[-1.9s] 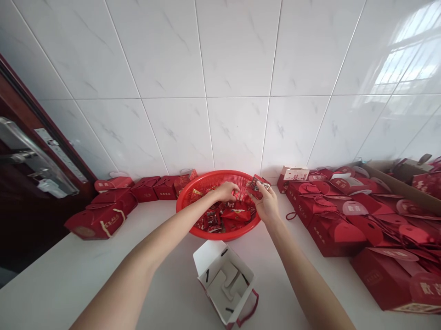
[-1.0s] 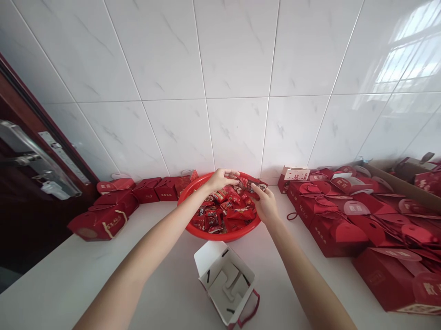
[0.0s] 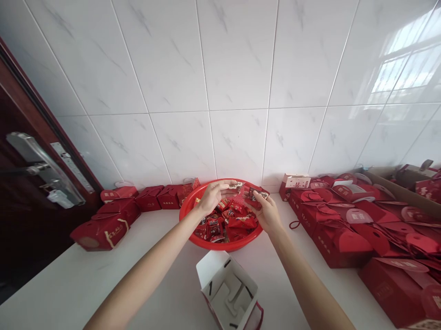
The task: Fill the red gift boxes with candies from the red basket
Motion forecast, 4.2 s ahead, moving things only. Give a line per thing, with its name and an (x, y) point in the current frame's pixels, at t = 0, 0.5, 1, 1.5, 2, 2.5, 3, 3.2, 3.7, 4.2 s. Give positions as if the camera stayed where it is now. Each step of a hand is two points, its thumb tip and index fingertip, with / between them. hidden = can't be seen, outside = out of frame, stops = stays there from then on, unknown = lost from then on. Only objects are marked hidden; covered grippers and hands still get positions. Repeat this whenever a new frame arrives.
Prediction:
handful of red wrapped candies: (257, 195) (250, 199) (266, 190) (268, 189) (267, 192) (263, 192) (260, 192) stops
left hand: (232, 185)/(237, 185) (240, 200)/(237, 198) (245, 231)/(251, 220) (238, 205)/(243, 202) (237, 221)/(244, 211) (234, 234)/(236, 232) (226, 212)/(235, 210) (226, 241)/(240, 231) (228, 203)/(231, 199) (231, 220)/(232, 218)
right hand: (253, 190)/(254, 192) (241, 196)/(243, 195) (266, 184)/(271, 186) (267, 183)/(272, 185) (265, 185)/(269, 187) (258, 192)/(265, 191) (255, 194)/(262, 192) stops

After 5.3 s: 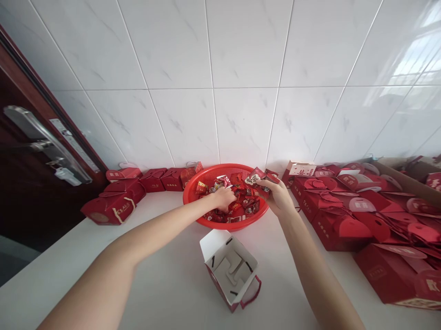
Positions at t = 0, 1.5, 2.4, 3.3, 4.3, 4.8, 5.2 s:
handful of red wrapped candies: (259, 180) (259, 187) (245, 224) (238, 228) (247, 217) (241, 226) (230, 256)
left hand: (226, 209)/(233, 206) (237, 195)/(232, 187) (219, 263)/(226, 246) (232, 243)/(233, 230) (228, 256)/(213, 271) (230, 271)/(224, 267) unknown
right hand: (255, 180)/(261, 179) (252, 188)/(257, 186) (237, 237)/(233, 213) (219, 224)/(229, 224) (242, 216)/(251, 218) (237, 228)/(239, 229) (232, 253)/(231, 257)

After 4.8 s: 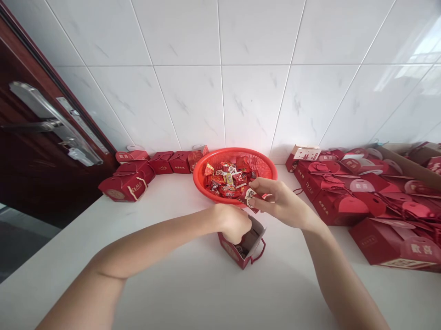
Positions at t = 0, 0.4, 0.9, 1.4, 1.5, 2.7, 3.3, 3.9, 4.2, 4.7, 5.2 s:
red gift box with red cord handle: (243, 241) (243, 241) (243, 241) (242, 240) (244, 241) (266, 244) (258, 244) (256, 244) (258, 248) (273, 246) (280, 235)
handful of red wrapped candies: (252, 197) (240, 224) (243, 240) (243, 240) (243, 240) hidden hidden hidden hidden hidden hidden
right hand: (248, 199)/(250, 200) (241, 221)/(241, 224) (253, 216)/(244, 220) (263, 238)/(254, 217) (265, 242)/(256, 214) (267, 234)/(263, 218) (273, 227)/(266, 216) (276, 241)/(274, 231) (293, 243)/(285, 223) (272, 217)/(267, 205) (279, 212)/(273, 199)

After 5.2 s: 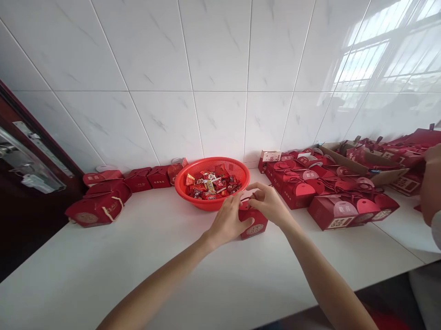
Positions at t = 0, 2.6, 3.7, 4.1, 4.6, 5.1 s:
red gift box with red cord handle: (252, 218) hidden (110, 192) stops
red gift box with beige rope handle: (94, 211) (94, 211) (229, 227) (230, 229) (230, 231) (227, 235)
right hand: (250, 201)/(245, 193) (227, 260)/(224, 264) (240, 220)/(242, 208) (252, 211)/(246, 204) (247, 215)/(236, 218) (238, 235)/(229, 227)

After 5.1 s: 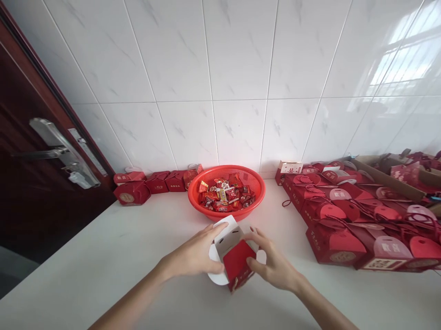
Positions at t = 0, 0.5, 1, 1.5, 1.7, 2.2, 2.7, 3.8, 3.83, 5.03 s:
red gift box with beige rope handle: (236, 257) (235, 257) (233, 250) (228, 246) stops
handful of red wrapped candies: hidden hidden hidden hidden hidden (244, 179) (244, 181) (242, 187) (241, 187) (249, 178)
left hand: (219, 268)/(231, 222) (227, 275)/(227, 226) unknown
right hand: (248, 258)/(239, 246) (251, 261)/(245, 248) (250, 244)/(244, 224) (267, 215)/(261, 211) (261, 199)/(258, 198) (248, 180)/(247, 178) (245, 185)/(245, 183) (240, 189)/(245, 187) (240, 189)/(245, 187) (247, 177)/(247, 176)

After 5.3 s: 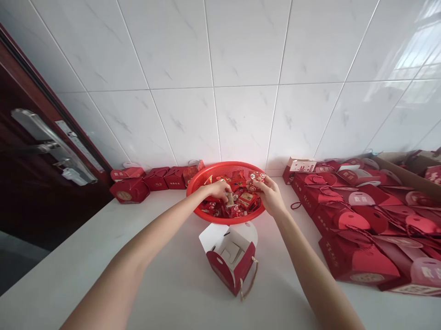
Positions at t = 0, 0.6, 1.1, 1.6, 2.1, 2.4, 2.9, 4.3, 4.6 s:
left hand: (227, 202)/(231, 197) (223, 191)/(226, 193) (220, 187)/(231, 176) (223, 194)/(232, 178) (228, 182)/(225, 187) (230, 182)/(229, 185) unknown

